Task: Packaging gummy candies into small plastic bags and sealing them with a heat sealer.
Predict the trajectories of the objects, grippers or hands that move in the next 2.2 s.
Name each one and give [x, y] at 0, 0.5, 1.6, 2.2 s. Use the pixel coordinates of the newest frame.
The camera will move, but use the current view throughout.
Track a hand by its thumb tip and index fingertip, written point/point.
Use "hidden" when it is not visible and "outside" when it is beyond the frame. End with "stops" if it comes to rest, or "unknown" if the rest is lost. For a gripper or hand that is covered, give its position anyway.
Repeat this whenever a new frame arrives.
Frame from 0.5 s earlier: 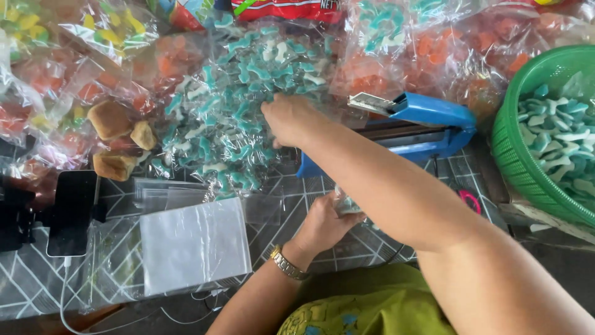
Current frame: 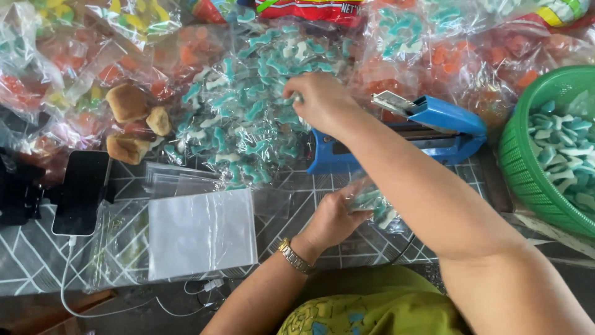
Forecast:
small clear bag of teal and white gummies: [292, 95] [383, 175] [348, 174] [368, 198]
small clear bag of teal and white gummies: [374, 203] [361, 201] [417, 188] [464, 169]
left hand: [374, 217]/[371, 183] [376, 217]/[370, 184] [355, 193]/[342, 167] [366, 211]/[364, 177]
right hand: [301, 112]/[287, 108] [408, 179]/[411, 158] [428, 204]/[434, 172] [469, 178]/[492, 160]

